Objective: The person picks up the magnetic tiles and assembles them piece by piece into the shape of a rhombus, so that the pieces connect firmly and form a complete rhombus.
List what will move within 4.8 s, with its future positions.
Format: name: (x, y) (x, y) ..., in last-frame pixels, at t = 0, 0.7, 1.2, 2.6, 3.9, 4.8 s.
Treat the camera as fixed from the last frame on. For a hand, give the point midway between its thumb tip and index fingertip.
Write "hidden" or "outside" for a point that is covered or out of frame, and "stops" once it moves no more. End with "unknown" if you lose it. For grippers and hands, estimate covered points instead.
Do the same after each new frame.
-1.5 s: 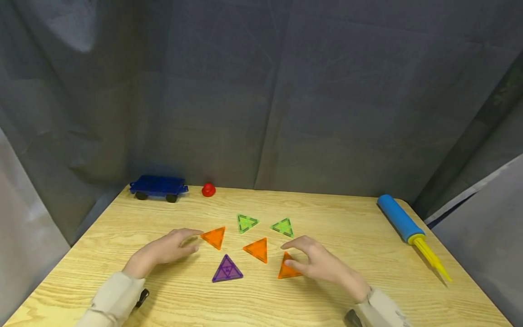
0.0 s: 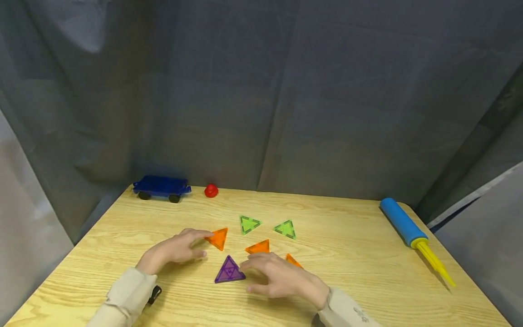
orange triangular magnetic tile: (218, 238) (218, 238) (219, 241) (217, 256) (218, 264) (218, 263)
purple triangular magnetic tile: (230, 272) (229, 271) (231, 274) (237, 279) (249, 288) (249, 288)
left hand: (219, 241) (219, 241) (219, 244) (218, 253) (226, 258) (233, 260)
right hand: (250, 275) (248, 284) (252, 287) (257, 292) (261, 285) (256, 281)

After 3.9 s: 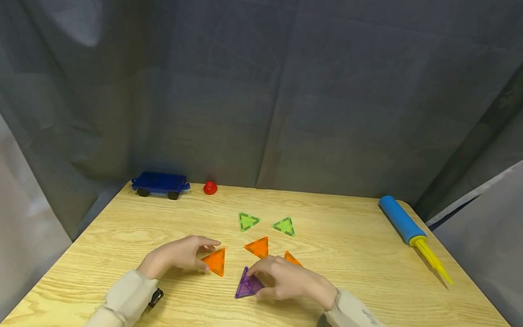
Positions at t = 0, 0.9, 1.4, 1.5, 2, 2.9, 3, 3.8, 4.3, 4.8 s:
orange triangular magnetic tile: (217, 261) (217, 260) (217, 261) (217, 260) (218, 261) (227, 269) stops
purple triangular magnetic tile: (248, 285) (248, 285) (248, 286) (248, 286) (249, 286) (249, 276) (249, 276) (244, 273) stops
left hand: (225, 255) (232, 257) (231, 258) (232, 258) (233, 258) (240, 264) (241, 265) (241, 266) (242, 266) (238, 269)
right hand: (259, 282) (254, 278) (255, 279) (255, 279) (256, 279) (258, 267) (258, 266) (253, 267) (254, 269) (254, 271)

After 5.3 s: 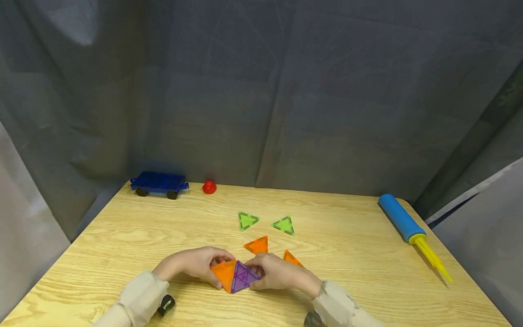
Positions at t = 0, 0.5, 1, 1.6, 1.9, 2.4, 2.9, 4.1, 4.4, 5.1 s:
right hand: (256, 274) (256, 275) (255, 274) (254, 275) (254, 275) (257, 255) (260, 236) (255, 231) (254, 232) (252, 240)

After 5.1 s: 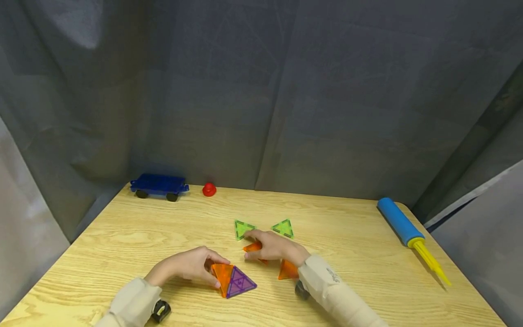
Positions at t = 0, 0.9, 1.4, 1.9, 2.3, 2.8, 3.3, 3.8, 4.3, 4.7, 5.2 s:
green triangular magnetic tile: (243, 229) (237, 238) stops
right hand: (252, 243) (248, 252) (247, 239) (243, 235) (243, 236) (241, 236) (240, 236) (239, 237) (239, 239) stops

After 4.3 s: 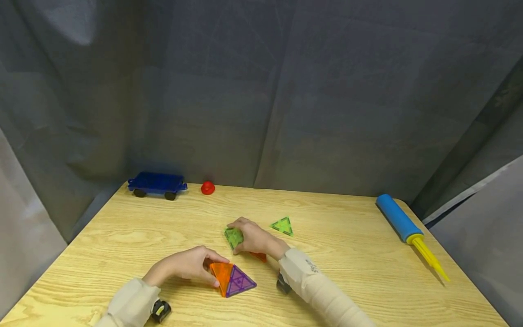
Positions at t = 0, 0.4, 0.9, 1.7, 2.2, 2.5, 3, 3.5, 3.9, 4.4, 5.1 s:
green triangular magnetic tile: (234, 237) (235, 238) (235, 239) (240, 246) (248, 260) (249, 264) (248, 265) (247, 265) stops
right hand: (239, 237) (240, 239) (242, 239) (247, 243) (255, 255) (256, 260) (256, 262) (254, 261) (252, 261) (250, 263) (247, 265)

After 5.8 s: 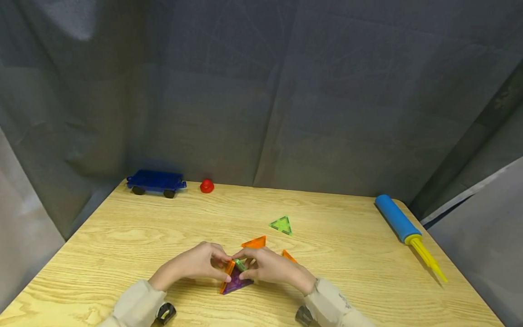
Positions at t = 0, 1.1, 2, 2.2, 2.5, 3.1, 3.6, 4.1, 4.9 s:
orange triangular magnetic tile: (229, 272) (228, 276) (230, 276) (230, 276) (230, 275) (225, 268) (218, 261) stops
purple triangular magnetic tile: (236, 281) (239, 282) (238, 275) (238, 274) (238, 272) (234, 264) (227, 258) stops
green triangular magnetic tile: (240, 264) (235, 263) (225, 263) (225, 263) (225, 261) (221, 254) (218, 247) stops
left hand: (241, 267) (239, 269) (241, 268) (241, 268) (240, 266) (237, 258) (231, 250) stops
right hand: (244, 266) (247, 265) (245, 263) (245, 263) (246, 261) (252, 257) (262, 256) (277, 259) (291, 262)

